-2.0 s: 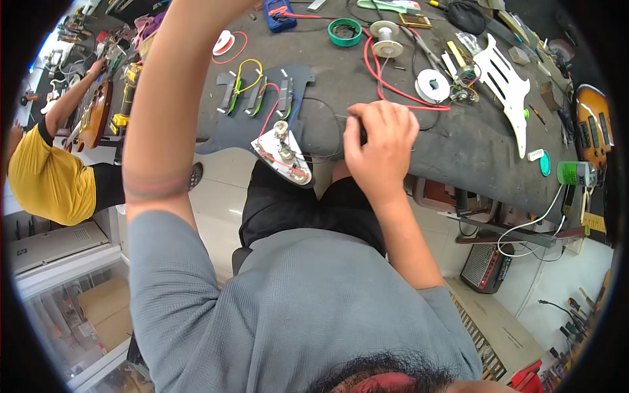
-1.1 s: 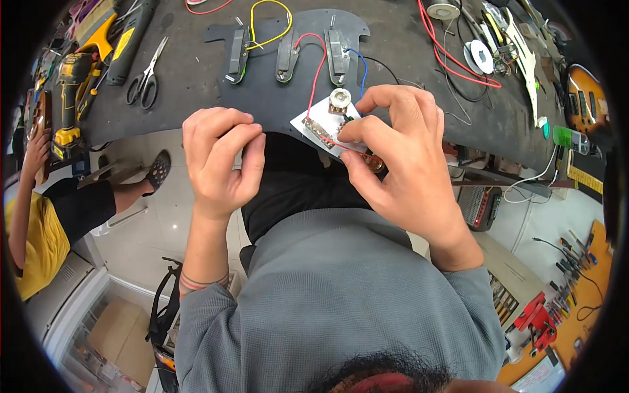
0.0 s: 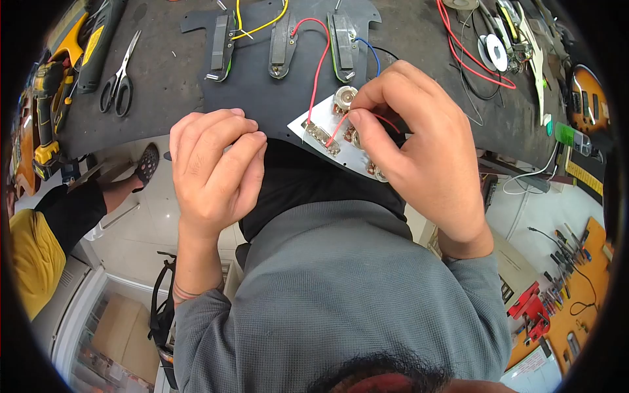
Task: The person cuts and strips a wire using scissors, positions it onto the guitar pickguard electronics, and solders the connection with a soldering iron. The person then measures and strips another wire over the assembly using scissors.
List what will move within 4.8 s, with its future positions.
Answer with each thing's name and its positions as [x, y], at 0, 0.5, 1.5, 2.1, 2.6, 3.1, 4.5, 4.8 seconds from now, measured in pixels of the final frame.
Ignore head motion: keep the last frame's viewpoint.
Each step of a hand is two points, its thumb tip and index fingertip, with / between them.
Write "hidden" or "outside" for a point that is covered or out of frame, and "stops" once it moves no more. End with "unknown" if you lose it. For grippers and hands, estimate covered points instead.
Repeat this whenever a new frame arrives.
left hand: [253, 140]/[258, 136] [253, 143]/[258, 137] [254, 209]/[258, 206] [277, 192]/[284, 172] stops
right hand: [366, 115]/[372, 107] [378, 105]/[374, 98] [384, 105]/[375, 94] [376, 111]/[356, 95] [377, 102]/[369, 89] [388, 98]/[389, 81] [383, 103]/[382, 87] [367, 112]/[367, 94]

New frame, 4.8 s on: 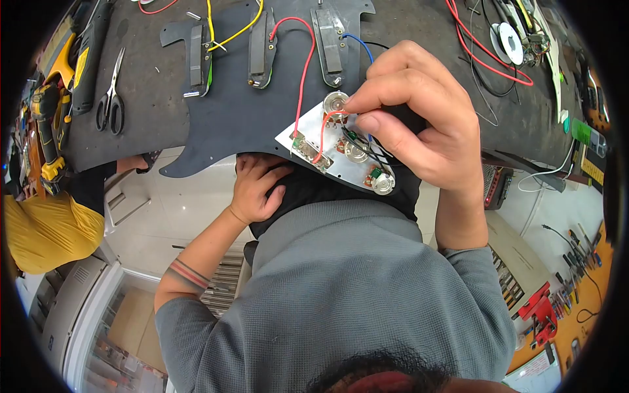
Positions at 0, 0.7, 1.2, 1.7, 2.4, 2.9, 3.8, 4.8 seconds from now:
short red wire: [327, 118] [333, 122] [333, 120] [333, 119] [321, 155] [313, 152] [321, 129] [323, 128]
right hand: [359, 121]/[357, 103] [351, 124]/[355, 101] [349, 121]/[348, 98] [358, 121]/[357, 104] [351, 153]/[334, 139] [338, 146]/[331, 133] [365, 118]/[339, 104] [354, 120]/[316, 87]

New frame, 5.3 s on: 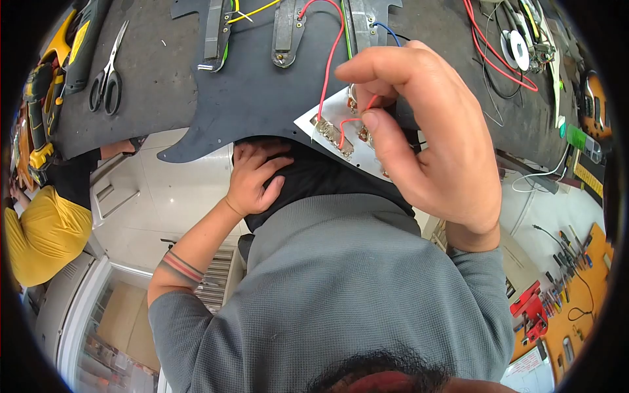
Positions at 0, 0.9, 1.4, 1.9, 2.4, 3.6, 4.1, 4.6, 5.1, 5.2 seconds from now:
black-handled scissors: [108, 70] [108, 70] [108, 70] [108, 70] [108, 70] [108, 70] [116, 131] [290, 179] [299, 170] [298, 170]
short red wire: [354, 119] [350, 117] [343, 119] [353, 118] [350, 150] [324, 123] [324, 127] [302, 141] [298, 148] [297, 147]
left hand: [280, 180]/[287, 161] [279, 180]/[287, 161] [279, 180]/[286, 162] [286, 217]/[304, 222] [347, 119]/[352, 105] [93, 94]/[89, 65] [135, 167]/[123, 118] [308, 219]/[279, 182] [307, 213]/[290, 162] [307, 211]/[291, 163]
right hand: [382, 110]/[345, 72] [368, 107]/[349, 88] [368, 107]/[361, 92] [377, 104]/[384, 72] [356, 114]/[363, 63] [347, 134]/[376, 115] [345, 142]/[372, 124] [330, 149]/[361, 146] [326, 149]/[367, 156] [327, 147]/[368, 157]

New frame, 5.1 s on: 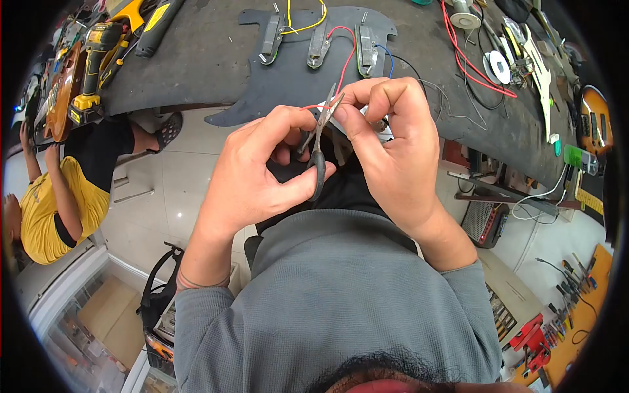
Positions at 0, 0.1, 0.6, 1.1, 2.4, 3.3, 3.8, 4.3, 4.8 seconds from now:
short red wire: [320, 106] [319, 106] [321, 102] [319, 101] [336, 96] [338, 102] [332, 101] [330, 104] [330, 106]
left hand: [319, 173]/[312, 126] [319, 171]/[313, 126] [315, 166]/[311, 129] [311, 162]/[310, 128] [319, 162]/[304, 124] [315, 164]/[317, 129] [314, 165]/[316, 129] [317, 166]/[317, 130] [319, 167]/[317, 132]
right hand: [339, 112]/[364, 113] [339, 112]/[365, 115] [343, 113]/[361, 100] [340, 111]/[348, 105] [343, 106]/[348, 95] [344, 109]/[351, 104] [345, 111]/[351, 104] [343, 112]/[347, 105] [345, 113]/[348, 109]

